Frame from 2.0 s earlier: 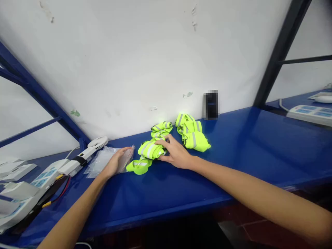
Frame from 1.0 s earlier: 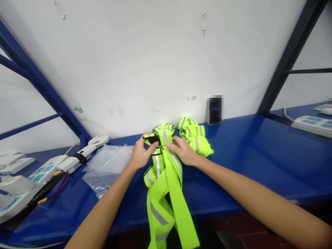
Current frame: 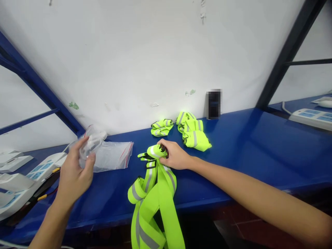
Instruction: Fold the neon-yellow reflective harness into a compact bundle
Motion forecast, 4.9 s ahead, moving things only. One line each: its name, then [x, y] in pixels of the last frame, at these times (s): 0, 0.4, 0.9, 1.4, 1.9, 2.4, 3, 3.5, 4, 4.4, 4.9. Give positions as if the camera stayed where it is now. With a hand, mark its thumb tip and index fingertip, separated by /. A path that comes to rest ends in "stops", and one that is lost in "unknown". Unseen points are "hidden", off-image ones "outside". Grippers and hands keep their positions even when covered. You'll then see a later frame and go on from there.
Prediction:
neon-yellow reflective harness: [155, 191] [155, 189] [158, 177] [157, 178] [157, 177] [157, 176] [156, 177] [156, 177] [156, 179] [157, 179] [158, 183]
right hand: [162, 159]/[158, 151] [160, 157]/[157, 148] [167, 139]/[162, 130] [162, 139]/[163, 144] [164, 142]/[162, 141] [165, 144]/[160, 137] [163, 146]/[159, 139] [161, 148]/[158, 134] [161, 144]/[161, 140] [165, 137]/[163, 130] [165, 145]/[158, 131]

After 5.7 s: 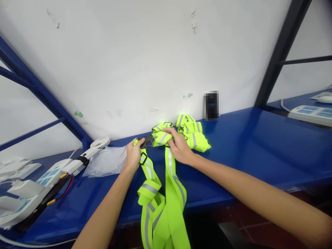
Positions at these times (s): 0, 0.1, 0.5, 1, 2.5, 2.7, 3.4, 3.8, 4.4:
neon-yellow reflective harness: [162, 188] [163, 188] [160, 186] [159, 186] [177, 179] [185, 176] [178, 184] stops
left hand: [145, 139]/[143, 142] [144, 139]/[142, 143] [133, 135]/[133, 137] [136, 136]/[135, 137] [140, 136]/[151, 133] [153, 145]/[149, 128] [141, 158]/[142, 139] [152, 159]/[150, 143] [134, 152]/[146, 133]
right hand: [170, 140]/[161, 131] [169, 142]/[160, 133] [158, 153]/[154, 135] [159, 156]/[153, 141] [166, 128]/[169, 131] [163, 122]/[171, 127] [157, 137]/[161, 141] [161, 131]/[166, 135] [165, 126]/[164, 132]

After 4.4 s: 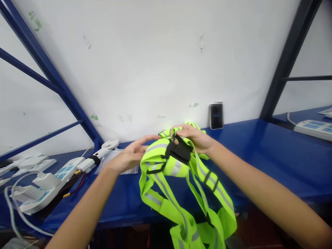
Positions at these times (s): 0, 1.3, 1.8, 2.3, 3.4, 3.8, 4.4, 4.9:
left hand: [148, 154]/[158, 138] [153, 142]/[157, 138] [170, 150]/[164, 143] [159, 142]/[167, 147] [170, 152]/[167, 146] stops
right hand: [176, 133]/[174, 138] [173, 149]/[173, 143] [179, 138]/[182, 132] [187, 134]/[188, 123] [171, 151]/[171, 143] [172, 151]/[169, 144] [170, 151]/[169, 144] [172, 149]/[171, 142]

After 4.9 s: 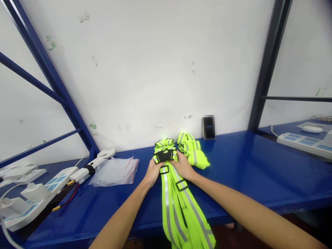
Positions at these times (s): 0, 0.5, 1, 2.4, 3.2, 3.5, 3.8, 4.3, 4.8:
right hand: [168, 159]/[167, 152] [169, 158]/[169, 150] [172, 156]/[169, 152] [172, 160]/[169, 148] [168, 156]/[169, 146] [170, 154]/[172, 144] [172, 154]/[174, 142] [171, 156]/[175, 142] [170, 158]/[170, 151]

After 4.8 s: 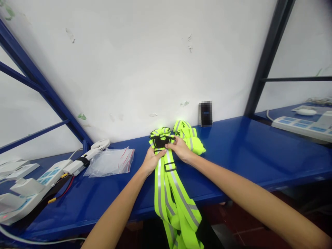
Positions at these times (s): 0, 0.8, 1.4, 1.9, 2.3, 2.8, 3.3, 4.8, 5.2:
left hand: [167, 151]/[164, 144] [168, 148]/[169, 147] [169, 151]/[168, 150] [169, 152]/[168, 148] [169, 154]/[169, 149] stops
right hand: [165, 146]/[165, 139] [167, 144]/[163, 135] [167, 145]/[161, 135] [171, 147]/[158, 140] [174, 147]/[157, 140] [173, 145]/[158, 141] [164, 152]/[159, 137] [165, 145]/[165, 138] [165, 145]/[165, 138]

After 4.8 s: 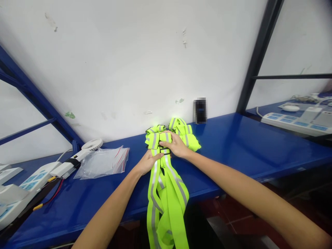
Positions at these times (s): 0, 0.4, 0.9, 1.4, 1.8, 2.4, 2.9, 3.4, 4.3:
neon-yellow reflective harness: [164, 180] [165, 181] [160, 187] [161, 189] [160, 184] [157, 176] [158, 173] [157, 172] [155, 174]
left hand: [166, 154]/[168, 150] [166, 154]/[167, 148] [161, 152]/[161, 149] [160, 148]/[158, 141] [158, 147]/[158, 141] [158, 150]/[161, 144] [164, 155]/[167, 150] [164, 151]/[166, 148] [162, 149]/[164, 149]
right hand: [160, 143]/[160, 136] [160, 143]/[160, 136] [160, 151]/[155, 144] [158, 149]/[152, 146] [159, 154]/[154, 140] [159, 143]/[159, 131] [158, 144]/[161, 131] [159, 145]/[159, 130] [162, 146]/[157, 141]

